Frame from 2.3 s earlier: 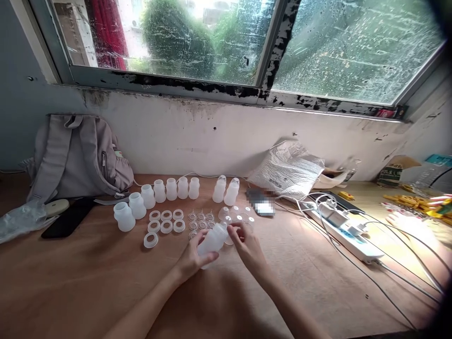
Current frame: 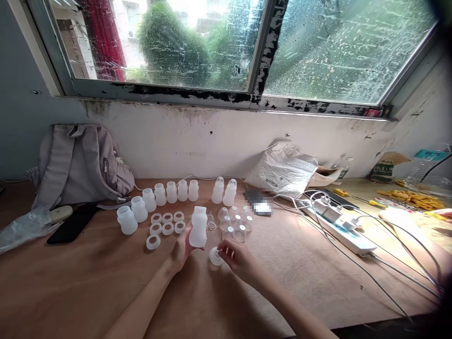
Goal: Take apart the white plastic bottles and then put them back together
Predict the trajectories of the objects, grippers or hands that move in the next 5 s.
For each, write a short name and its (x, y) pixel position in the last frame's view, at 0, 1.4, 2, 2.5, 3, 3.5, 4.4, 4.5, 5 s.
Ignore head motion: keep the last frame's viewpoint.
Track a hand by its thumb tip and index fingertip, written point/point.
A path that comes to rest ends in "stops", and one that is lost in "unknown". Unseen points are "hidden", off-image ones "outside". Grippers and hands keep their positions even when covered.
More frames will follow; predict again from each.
white plastic bottle body: (198, 229) (204, 192) stops
white screw ring: (216, 257) (211, 251) (197, 238) (201, 257) (171, 244) (169, 241) stops
white screw ring: (219, 184) (219, 184) (219, 184) (219, 184) (219, 184) (219, 184) (219, 184) (219, 184) (223, 197)
clear silicone nipple: (218, 252) (212, 249) (200, 235) (204, 257) (208, 240) (205, 236) stops
clear silicone nipple: (220, 180) (220, 180) (220, 180) (220, 180) (220, 180) (220, 180) (220, 180) (221, 182) (228, 196)
left hand: (192, 223)/(204, 223) (217, 262)/(213, 246) (200, 240)/(202, 226) (204, 265)/(207, 250) (175, 246)/(172, 235) (175, 242)/(171, 224) stops
right hand: (220, 250)/(219, 252) (207, 186)/(206, 187) (203, 230)/(204, 227) (209, 257)/(206, 255) (210, 242)/(209, 237) (207, 236)/(205, 231) (215, 207)/(211, 200) (218, 193)/(217, 181) (218, 188)/(219, 182)

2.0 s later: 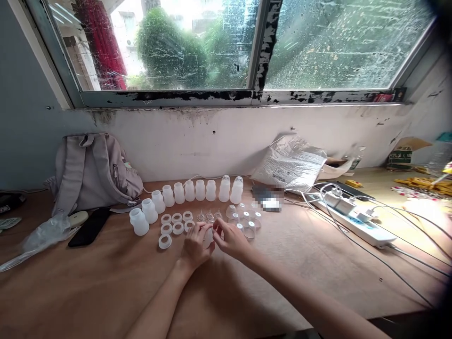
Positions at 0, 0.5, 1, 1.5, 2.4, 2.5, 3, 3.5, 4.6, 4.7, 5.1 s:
white plastic bottle body: (225, 191) (225, 191) (225, 191) (225, 191) (225, 191) (225, 191) (224, 194) (221, 218) (179, 290) (169, 281) (205, 262)
white screw ring: (208, 237) (213, 256) (183, 244) (181, 242) (180, 242) (180, 242) (180, 242) hidden (179, 242) stops
white screw ring: (225, 183) (225, 183) (225, 183) (225, 183) (225, 183) (225, 183) (231, 196) (241, 217) (200, 270) (182, 253) (206, 238)
clear silicone nipple: (211, 234) (217, 256) (219, 239) (216, 235) stops
clear silicone nipple: (226, 178) (226, 178) (226, 178) (226, 178) (226, 178) (227, 180) (236, 194) (249, 216) (208, 264) (185, 244) (208, 227)
clear plastic cap: (226, 179) (226, 179) (226, 179) (226, 179) (226, 179) (226, 179) (229, 182) (249, 217) (271, 248) (284, 245) (263, 230)
left hand: (211, 240)/(212, 225) (218, 264)/(219, 249) (187, 246)/(183, 236) (187, 242)/(182, 226) (185, 240)/(183, 227) (185, 241)/(182, 225) (185, 240)/(183, 226) (213, 247)/(211, 227) (203, 288)/(199, 278) (187, 264)/(187, 263) (211, 248)/(211, 246)
right hand: (214, 230)/(215, 227) (221, 256)/(218, 254) (222, 242)/(220, 236) (218, 236)/(216, 231) (224, 206)/(219, 200) (226, 192)/(224, 181) (226, 187)/(226, 181) (248, 220)/(247, 211) (270, 257)/(264, 241) (277, 250)/(273, 237) (267, 236)/(265, 222)

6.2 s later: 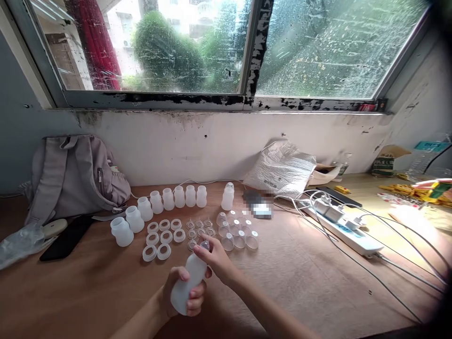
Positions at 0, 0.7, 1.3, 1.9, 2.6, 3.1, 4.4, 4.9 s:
white plastic bottle body: (187, 285) (186, 277) (187, 278) (183, 265) (190, 249) (214, 198) (212, 194) (212, 194)
white screw ring: (202, 250) (199, 247) (200, 246) (199, 254) (197, 263) (196, 262) (187, 255) (187, 260)
clear silicone nipple: (206, 245) (202, 239) (204, 238) (201, 248) (197, 260) (196, 259) (189, 253) (188, 257)
left hand: (189, 278)/(205, 278) (188, 264)/(205, 265) (191, 268)/(205, 265) (187, 256)/(198, 253) (197, 260)/(189, 236) (203, 272)/(202, 255) (187, 258)/(190, 250) (188, 264)/(190, 256)
right hand: (193, 247)/(200, 252) (208, 228)/(208, 236) (208, 230)/(205, 233) (206, 244)/(208, 247) (204, 250)/(199, 247) (217, 197)/(217, 199) (191, 256)/(192, 253) (191, 258)/(192, 259)

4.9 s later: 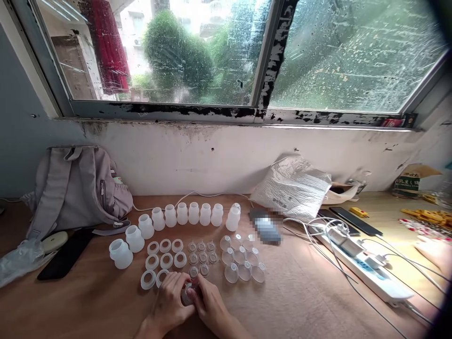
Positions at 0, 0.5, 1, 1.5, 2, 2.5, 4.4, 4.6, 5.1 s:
white plastic bottle body: (232, 220) (232, 220) (232, 220) (232, 220) (232, 220) (232, 220) (218, 286) (221, 317) outside
white screw ring: (187, 295) (187, 294) (194, 297) (183, 283) (178, 279) (177, 277) hidden (176, 276) (176, 276)
white screw ring: (235, 211) (235, 211) (235, 211) (235, 211) (235, 211) (235, 211) (234, 282) (238, 305) (240, 331)
clear silicone nipple: (189, 291) (189, 289) (196, 294) (212, 273) (213, 269) (214, 268) hidden (215, 269) (215, 269)
clear silicone nipple: (237, 206) (237, 206) (237, 206) (237, 206) (237, 206) (237, 206) (243, 280) (247, 302) (248, 324)
clear plastic cap: (236, 207) (236, 207) (236, 207) (236, 207) (236, 207) (236, 207) (246, 284) (249, 304) (248, 321)
left hand: (187, 297)/(190, 288) (189, 298)/(192, 288) (198, 299)/(200, 288) (186, 283)/(186, 273) (181, 276)/(182, 259) (183, 274)/(181, 262) (216, 296)/(220, 275) (225, 326)/(225, 297) outside
right hand: (192, 291)/(192, 291) (191, 291)/(195, 295) (204, 281)/(206, 279) (209, 274)/(210, 269) (214, 268)/(212, 263) (214, 266)/(212, 263) (242, 283)/(247, 273) (238, 294)/(239, 301) (242, 300)/(254, 328)

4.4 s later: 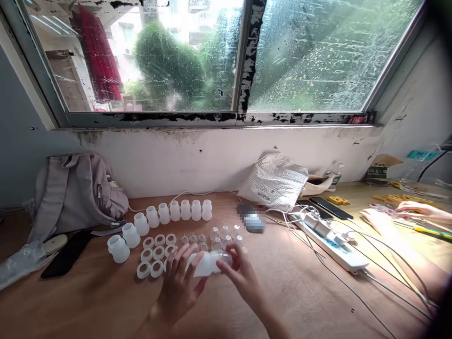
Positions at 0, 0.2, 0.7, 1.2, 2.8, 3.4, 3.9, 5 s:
white plastic bottle body: (202, 265) (206, 290) (201, 320) (165, 302) (207, 315) (207, 279) hidden (197, 289)
white screw ring: (218, 262) (222, 281) (221, 299) (177, 271) (221, 297) (218, 262) (198, 261) (209, 267)
clear silicone nipple: (225, 260) (230, 278) (227, 293) (181, 261) (225, 293) (221, 261) (202, 255) (215, 261)
clear plastic cap: (225, 261) (230, 278) (229, 292) (259, 267) (250, 244) stops
left hand: (201, 273)/(203, 255) (209, 298)/(210, 275) (216, 324)/(210, 314) (169, 281)/(179, 283) (200, 291)/(199, 309) (213, 294)/(212, 286) unknown
right hand: (221, 260)/(227, 252) (220, 270)/(221, 277) (223, 275)/(234, 297) (257, 261)/(258, 262) (214, 290)/(218, 303) (209, 259)/(218, 266) (208, 267)/(206, 259) (217, 258)/(215, 263)

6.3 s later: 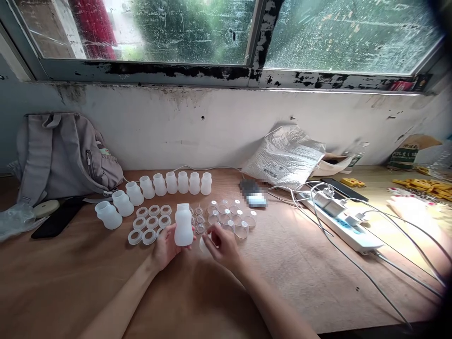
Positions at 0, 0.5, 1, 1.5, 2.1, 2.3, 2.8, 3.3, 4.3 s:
white plastic bottle body: (184, 226) (183, 226) (207, 207) (217, 184) stops
white screw ring: (204, 245) (194, 253) (194, 253) (194, 253) (185, 237) (185, 236) (188, 241) (186, 244) (124, 234)
clear silicone nipple: (206, 240) (195, 250) (195, 250) (195, 250) (188, 235) (188, 234) (192, 238) (190, 241) (176, 247)
left hand: (179, 223)/(194, 223) (190, 234)/(183, 220) (189, 238)/(183, 218) (198, 260)/(198, 248) (188, 241)/(187, 231) (186, 238)/(187, 229) (191, 245)/(192, 235) (190, 249)/(192, 239) (123, 234)/(121, 229)
right hand: (209, 233)/(211, 236) (200, 241)/(201, 229) (219, 216)/(219, 215) (221, 181)/(222, 182) (192, 229)/(193, 225) (191, 239)/(192, 235) (197, 243)/(197, 242) (201, 247)/(193, 243) (187, 246)/(186, 241)

